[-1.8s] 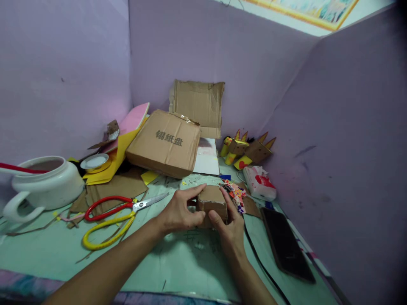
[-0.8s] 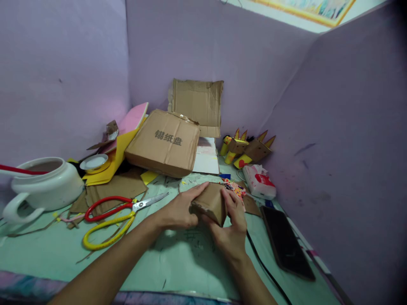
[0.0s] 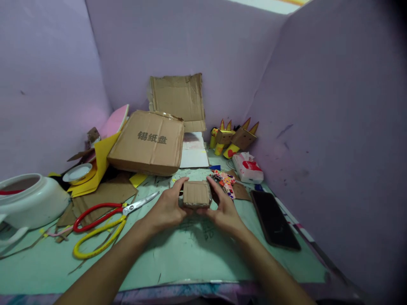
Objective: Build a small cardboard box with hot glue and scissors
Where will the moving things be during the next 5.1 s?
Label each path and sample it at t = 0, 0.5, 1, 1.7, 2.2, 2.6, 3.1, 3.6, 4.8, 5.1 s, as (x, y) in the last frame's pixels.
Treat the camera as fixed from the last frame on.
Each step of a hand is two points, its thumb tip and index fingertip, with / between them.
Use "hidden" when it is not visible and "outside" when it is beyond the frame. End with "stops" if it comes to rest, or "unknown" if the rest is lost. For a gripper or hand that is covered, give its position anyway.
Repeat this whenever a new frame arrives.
small cardboard box: (195, 195) (197, 198) (196, 198) (193, 195) (193, 196) (192, 197) (192, 197) (196, 197) (188, 186) (188, 186)
left hand: (195, 212)/(192, 182) (188, 217)/(184, 176) (179, 211)/(181, 182) (187, 210)/(189, 176) (186, 213)/(186, 184) (184, 215)/(190, 187) (175, 214)/(178, 179) (192, 212)/(190, 187) (153, 181)/(158, 179) (134, 170)/(132, 180)

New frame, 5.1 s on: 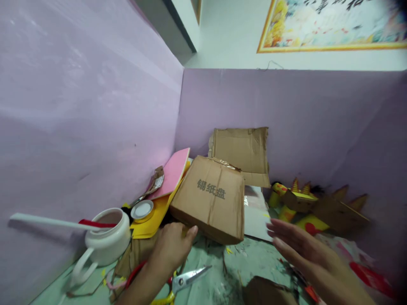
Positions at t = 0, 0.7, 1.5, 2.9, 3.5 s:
large flat cardboard box with black characters: (210, 197) (208, 191) (218, 162) (215, 188) (215, 189)
stack of pink and yellow paper sheets: (165, 191) (165, 191) (165, 191) (174, 180) (174, 180)
corrugated cardboard scrap: (141, 252) (141, 252) (141, 252) (141, 252) (157, 245)
left hand: (194, 226)/(189, 239) (189, 214)/(185, 215) (194, 223)/(192, 219) (167, 206)/(167, 202) (163, 202)/(164, 202)
right hand: (274, 241)/(272, 228) (233, 186)/(228, 192) (238, 162)/(231, 162) (239, 188)/(243, 185) (168, 248)/(178, 233)

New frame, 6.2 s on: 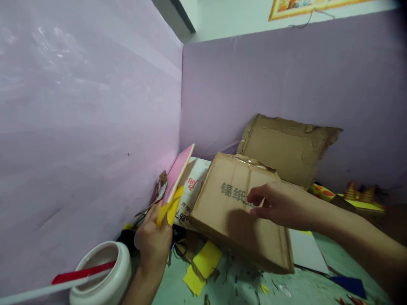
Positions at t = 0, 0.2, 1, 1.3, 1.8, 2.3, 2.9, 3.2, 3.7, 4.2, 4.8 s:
large flat cardboard box with black characters: (240, 208) (240, 208) (240, 208) (244, 204) (240, 205) (232, 168) (236, 178) (239, 184) (241, 188) (243, 187) (252, 177)
stack of pink and yellow paper sheets: (174, 186) (165, 195) hidden hidden (179, 203) stops
left hand: (162, 212)/(164, 203) (155, 206)/(154, 204) unknown
right hand: (252, 210)/(250, 208) (255, 213)/(253, 209) (294, 255)/(287, 243) (300, 271)/(293, 252) (277, 249)/(271, 245) (273, 205)/(266, 181) (256, 218)/(262, 195) (273, 226)/(275, 195) (277, 229)/(278, 211) (285, 234)/(271, 232) (243, 230)/(233, 205)

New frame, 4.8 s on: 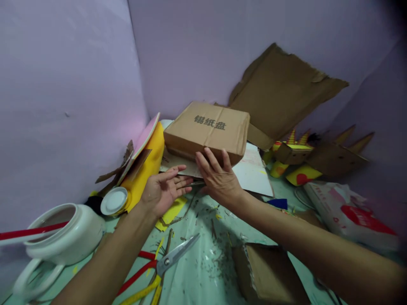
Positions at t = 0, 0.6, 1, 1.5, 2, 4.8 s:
large flat cardboard box with black characters: (209, 131) (207, 137) (211, 142) stops
torn brown cardboard sheet: (283, 93) (283, 93) (283, 93) (269, 103) (233, 64) (283, 26)
white flattened carton with red characters: (249, 174) (249, 174) (249, 174) (249, 174) (249, 174) (144, 29)
left hand: (178, 173)/(185, 168) (192, 182)/(190, 176) (200, 180)/(193, 173) (199, 183)/(188, 178) (197, 181)/(189, 176) (152, 128)/(155, 118)
right hand: (203, 180)/(193, 159) (206, 186)/(195, 176) (291, 97)/(300, 78) (292, 89)/(307, 77) (283, 52)/(279, 66) (333, 67)/(343, 74)

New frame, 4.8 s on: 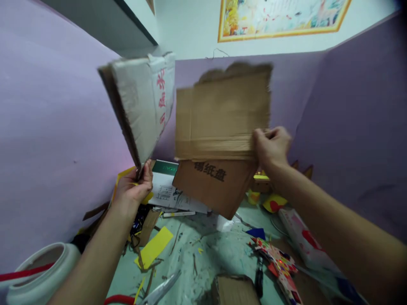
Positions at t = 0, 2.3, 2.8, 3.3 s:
torn brown cardboard sheet: (223, 114) (191, 184) (192, 184) (196, 185)
white flattened carton with red characters: (143, 106) outside hidden hidden
right hand: (260, 131)/(266, 137) (225, 191)/(228, 188) (224, 192)/(227, 189) (225, 195)/(223, 196)

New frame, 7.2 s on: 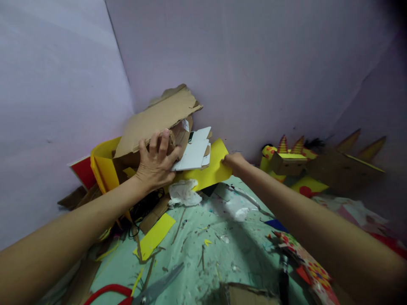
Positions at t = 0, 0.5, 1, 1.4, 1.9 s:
large flat cardboard box with black characters: (149, 151) (147, 176) (151, 149) stops
torn brown cardboard sheet: (159, 117) (164, 142) (167, 149) (163, 218) (135, 253)
left hand: (171, 168)/(180, 148) (170, 192)/(186, 173) (172, 170)/(169, 154) (183, 211)/(187, 219) (126, 259)/(187, 268)

